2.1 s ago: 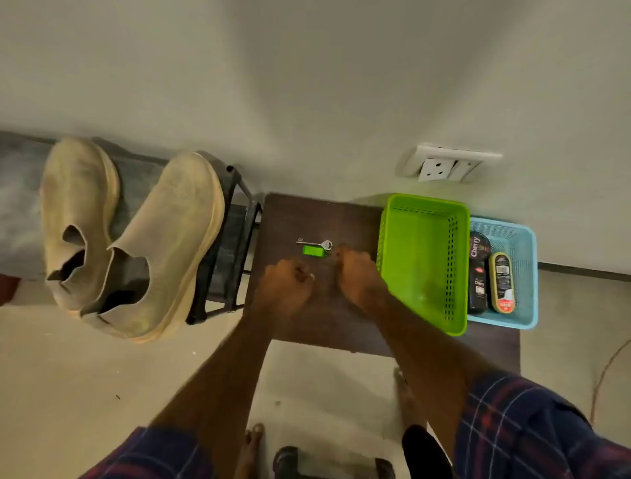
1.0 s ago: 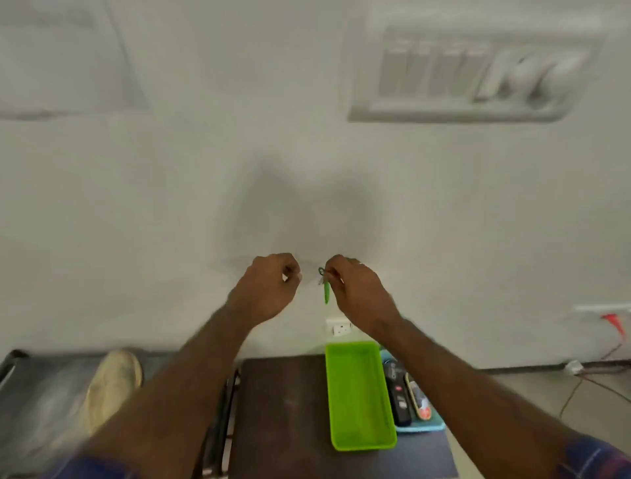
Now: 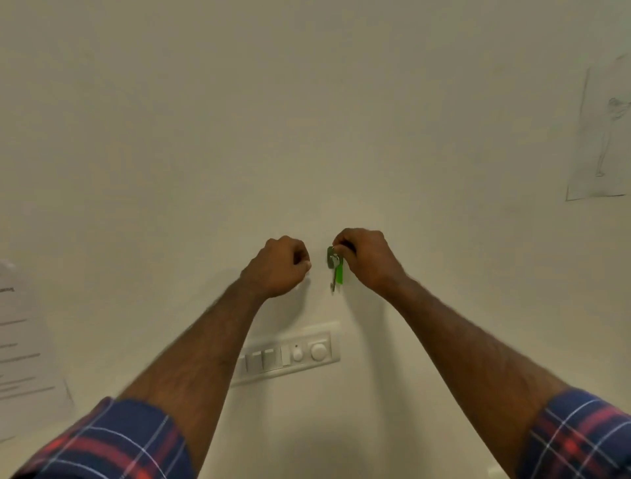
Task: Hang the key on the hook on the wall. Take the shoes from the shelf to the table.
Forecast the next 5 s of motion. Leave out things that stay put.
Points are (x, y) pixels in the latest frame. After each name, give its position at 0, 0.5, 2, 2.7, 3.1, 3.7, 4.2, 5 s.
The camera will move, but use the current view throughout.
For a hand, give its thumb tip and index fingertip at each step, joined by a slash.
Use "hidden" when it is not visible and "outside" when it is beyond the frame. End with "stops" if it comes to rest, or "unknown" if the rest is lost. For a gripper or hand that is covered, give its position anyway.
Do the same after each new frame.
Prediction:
key with green tag: (335, 271) (337, 284) hidden hidden hidden hidden hidden hidden
left hand: (308, 262)/(307, 267) (318, 276)/(319, 280) outside outside outside outside outside outside
right hand: (339, 245)/(335, 248) (341, 260)/(340, 261) outside outside outside outside outside outside

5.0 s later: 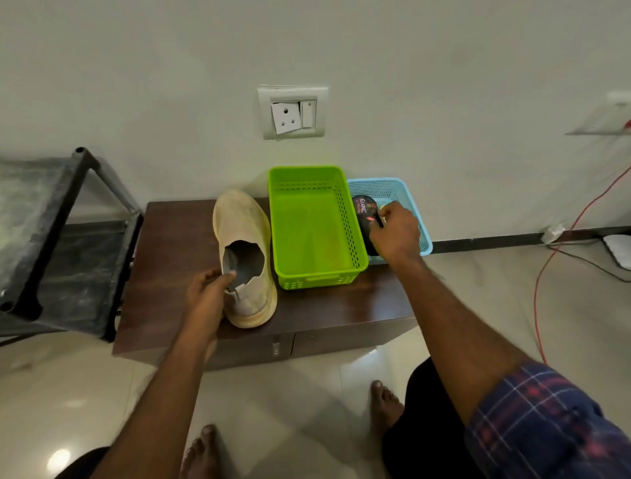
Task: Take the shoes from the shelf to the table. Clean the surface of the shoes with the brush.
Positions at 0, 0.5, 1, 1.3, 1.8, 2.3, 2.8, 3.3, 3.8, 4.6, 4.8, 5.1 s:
beige slip-on shoe: (245, 257) (223, 216) (268, 222) (280, 227) (283, 242) (223, 295) (161, 306) (165, 298) (173, 294) (178, 293) (173, 289) (175, 298)
yellow shoe brush with black bristles: (392, 224) (392, 224) (392, 224) (392, 224) (364, 197) (277, 249) (223, 297) (210, 297) (214, 308) (220, 285) (211, 285) (229, 273)
left hand: (233, 273)/(231, 271) (196, 258)/(201, 246) (229, 232)/(243, 218) (240, 240)/(248, 226) (245, 254)/(245, 227) (253, 261)/(248, 272) (198, 326)/(170, 306) (192, 316)/(190, 304) (189, 316)/(174, 302) (194, 316)/(191, 308) (189, 315)/(186, 307) (180, 321)/(175, 316)
right hand: (375, 223)/(382, 219) (357, 231)/(379, 225) (364, 224)/(377, 228) (391, 229)/(399, 217) (370, 188)/(358, 190) (282, 242)/(285, 229) (228, 294)/(231, 273) (209, 311)/(215, 281) (210, 323)/(219, 292) (218, 302)/(226, 280) (209, 303)/(219, 279) (221, 285)/(235, 264)

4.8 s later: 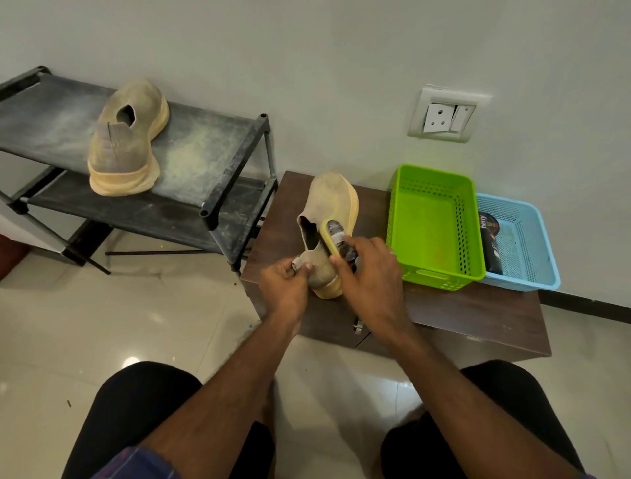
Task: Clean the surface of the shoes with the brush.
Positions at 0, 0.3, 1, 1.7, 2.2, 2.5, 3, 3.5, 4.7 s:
beige slip-on shoe: (326, 233) (326, 240) (319, 237) (310, 235) (324, 244) (322, 252) (319, 244) (318, 252) (310, 268)
yellow shoe brush with black bristles: (339, 245) (353, 241) (335, 262) (336, 274) (330, 274) (355, 261) (354, 254) (359, 242) (340, 251)
left hand: (310, 265)/(310, 258) (302, 268)/(302, 261) (311, 270)/(311, 265) (303, 267)/(305, 270) (300, 275)/(302, 285) (284, 280)/(286, 287) (321, 262)/(310, 219) (307, 243)/(301, 246) (301, 255)/(293, 269)
right hand: (335, 259)/(346, 242) (345, 248)/(359, 235) (326, 272)/(340, 264) (330, 269)/(346, 264) (321, 274)/(337, 267) (348, 254)/(363, 253) (348, 257)/(366, 240) (347, 244)/(367, 235) (329, 257)/(341, 249)

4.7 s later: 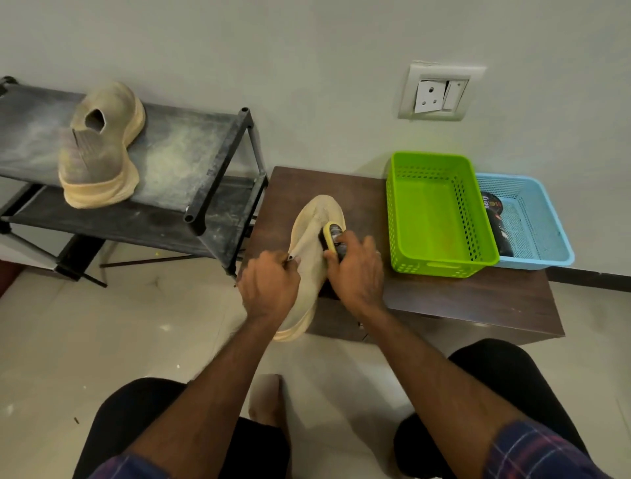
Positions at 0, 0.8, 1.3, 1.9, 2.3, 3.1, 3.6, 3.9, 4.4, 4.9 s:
beige slip-on shoe: (307, 266) (303, 263) (309, 266) (310, 262) (311, 263) (305, 249) (302, 253) (299, 251) stops
yellow shoe brush with black bristles: (336, 246) (327, 257) (346, 247) (336, 256) (336, 252) (341, 254) (338, 253) (317, 252) (337, 239) (311, 255)
left hand: (296, 253)/(289, 268) (291, 249)/(281, 275) (298, 248)/(286, 272) (304, 331)/(306, 289) (293, 350)/(300, 291) (318, 302)/(309, 245) (301, 306)/(284, 229) (303, 305)/(281, 229) (309, 289)/(279, 226) (307, 277)/(281, 228)
right hand: (326, 253)/(338, 243) (316, 264)/(327, 254) (337, 248)/(350, 239) (325, 260)/(336, 247) (331, 258)/(337, 242) (337, 264)/(342, 243) (333, 262)/(342, 243) (317, 256)/(318, 245) (334, 245)/(339, 229) (309, 265)/(313, 248)

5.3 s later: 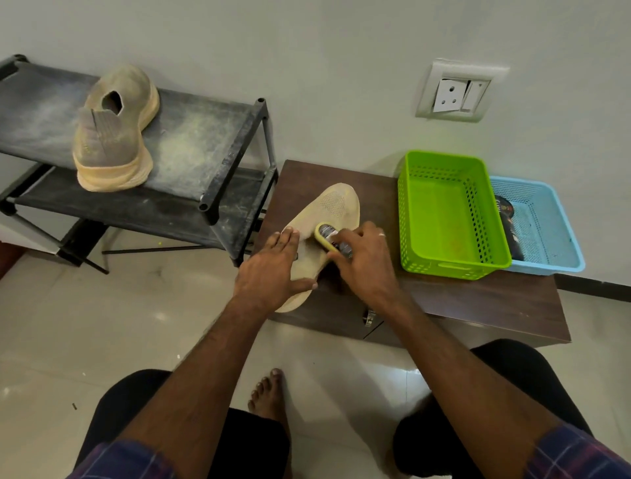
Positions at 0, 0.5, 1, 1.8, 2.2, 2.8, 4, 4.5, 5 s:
beige slip-on shoe: (310, 245) (315, 251) (307, 250) (305, 254) (304, 255) (299, 255) (299, 255) (322, 242) (333, 246)
yellow shoe brush with black bristles: (335, 243) (328, 263) (349, 263) (360, 223) (358, 222) (341, 232) (329, 234) (339, 228) (352, 237)
left hand: (318, 278)/(295, 223) (316, 287)/(304, 229) (314, 273)/(301, 212) (310, 270)/(303, 247) (310, 271)/(303, 248) (305, 277)/(298, 249) (309, 273)/(306, 255) (286, 282)/(268, 248) (282, 238)/(290, 257)
right hand: (331, 256)/(335, 240) (325, 272)/(326, 257) (344, 273)/(353, 253) (354, 230)/(352, 214) (356, 231)/(349, 214) (340, 242)/(345, 220) (331, 240)/(332, 219) (334, 239)/(340, 215) (343, 245)/(346, 221)

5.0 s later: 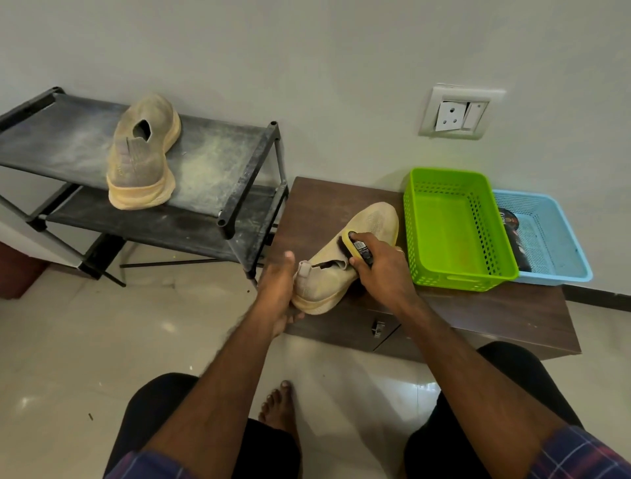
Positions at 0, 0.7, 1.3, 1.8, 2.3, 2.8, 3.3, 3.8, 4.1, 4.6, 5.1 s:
beige slip-on shoe: (342, 259) (333, 237) (348, 243) (355, 245) (344, 243) (334, 243) (330, 245) (334, 243) (336, 245) (332, 245) (324, 248)
yellow shoe brush with black bristles: (360, 250) (365, 237) (346, 238) (360, 238) (367, 241) (384, 227) (375, 219) (363, 225) (362, 218) (380, 221) (365, 221)
left hand: (294, 251)/(301, 269) (338, 279)/(303, 238) (336, 286)/(315, 247) (344, 287)/(320, 258) (326, 272)/(306, 242) (321, 274)/(296, 251) (315, 277)/(298, 256) (317, 273)/(301, 254) (322, 278)/(308, 258) (321, 276)/(308, 265) (309, 277)/(300, 274)
right hand: (352, 257)/(354, 235) (358, 245)/(364, 223) (342, 252)/(343, 228) (354, 245)/(359, 227) (365, 251)/(370, 233) (375, 233)/(387, 222) (368, 226)/(378, 212) (358, 234)/(365, 217) (361, 225)/(368, 209) (372, 226)/(384, 214) (360, 229)/(368, 218)

